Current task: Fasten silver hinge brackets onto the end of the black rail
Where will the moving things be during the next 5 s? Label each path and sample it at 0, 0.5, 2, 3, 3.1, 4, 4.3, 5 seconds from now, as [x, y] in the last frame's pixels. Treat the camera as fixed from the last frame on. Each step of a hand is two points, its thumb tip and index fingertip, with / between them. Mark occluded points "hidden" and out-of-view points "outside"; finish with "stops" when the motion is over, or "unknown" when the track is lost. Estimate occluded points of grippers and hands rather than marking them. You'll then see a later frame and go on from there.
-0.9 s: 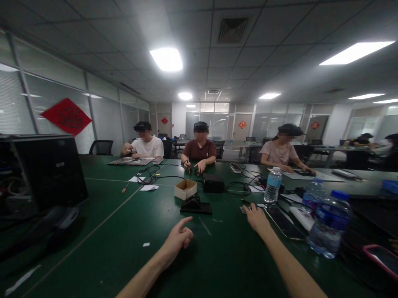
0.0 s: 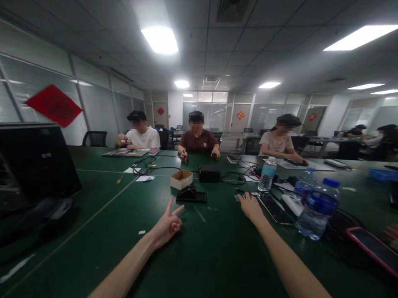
left hand: [181, 222]/[171, 199] [180, 218]/[168, 196] [168, 225]/[166, 192] [164, 199]/[175, 198] [165, 199]/[176, 198] [189, 232]/[195, 232] stops
right hand: [245, 202]/[239, 196] [248, 207]/[240, 197] [246, 208]/[240, 200] [247, 210]/[240, 199] [246, 210]/[240, 200] [247, 205]/[255, 203] [244, 203]/[254, 200] [245, 203]/[255, 200]

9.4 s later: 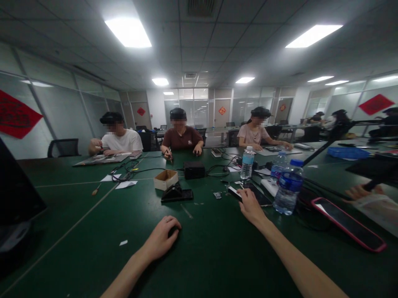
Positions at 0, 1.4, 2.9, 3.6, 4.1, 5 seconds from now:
black rail with silver edges: [238, 195] [197, 232] [193, 264] [193, 258] [192, 256] [193, 267]
silver hinge brackets with washers and nuts: [218, 195] [218, 195] [218, 195] [213, 194] [212, 196] [218, 231]
left hand: [178, 231]/[182, 231] [182, 230]/[182, 232] [184, 239]/[189, 240] stops
right hand: [242, 201]/[236, 193] [201, 236]/[198, 231] [225, 190]/[231, 184] [218, 189]/[220, 186] [211, 198]/[210, 192] [215, 230]/[209, 223]

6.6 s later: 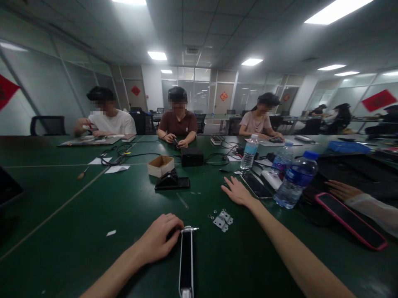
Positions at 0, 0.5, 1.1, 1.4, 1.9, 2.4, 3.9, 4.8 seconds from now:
right hand: [222, 186]/[225, 178] [234, 215]/[223, 208] [234, 198]/[230, 200] [232, 198]/[229, 198] [226, 192]/[228, 194] [204, 231]/[202, 232] [202, 232]/[200, 233] [202, 233]/[195, 229]

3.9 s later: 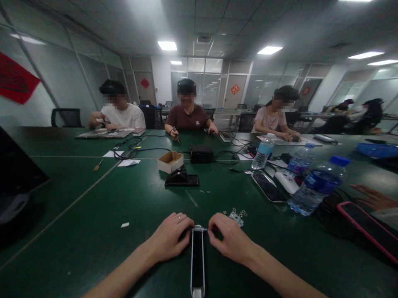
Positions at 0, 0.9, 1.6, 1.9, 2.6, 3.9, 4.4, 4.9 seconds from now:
right hand: [212, 231]/[209, 232] [211, 232]/[205, 228] [210, 232]/[205, 221] [208, 232]/[206, 225] [247, 207]/[244, 206] [260, 177]/[265, 175] unknown

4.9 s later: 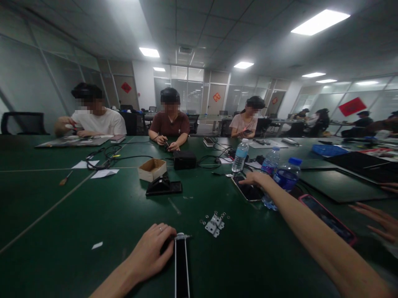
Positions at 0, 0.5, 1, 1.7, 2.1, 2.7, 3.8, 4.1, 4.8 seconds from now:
smartphone with light-colored rim: [248, 187] [247, 190] [236, 186] [242, 190] stops
right hand: [241, 179]/[245, 177] [238, 190]/[243, 178] [235, 194]/[231, 186] [255, 191]/[248, 188] [254, 191]/[246, 188] [253, 187]/[247, 186] [253, 190]/[247, 188] [254, 192]/[247, 191] [237, 193]/[240, 185]

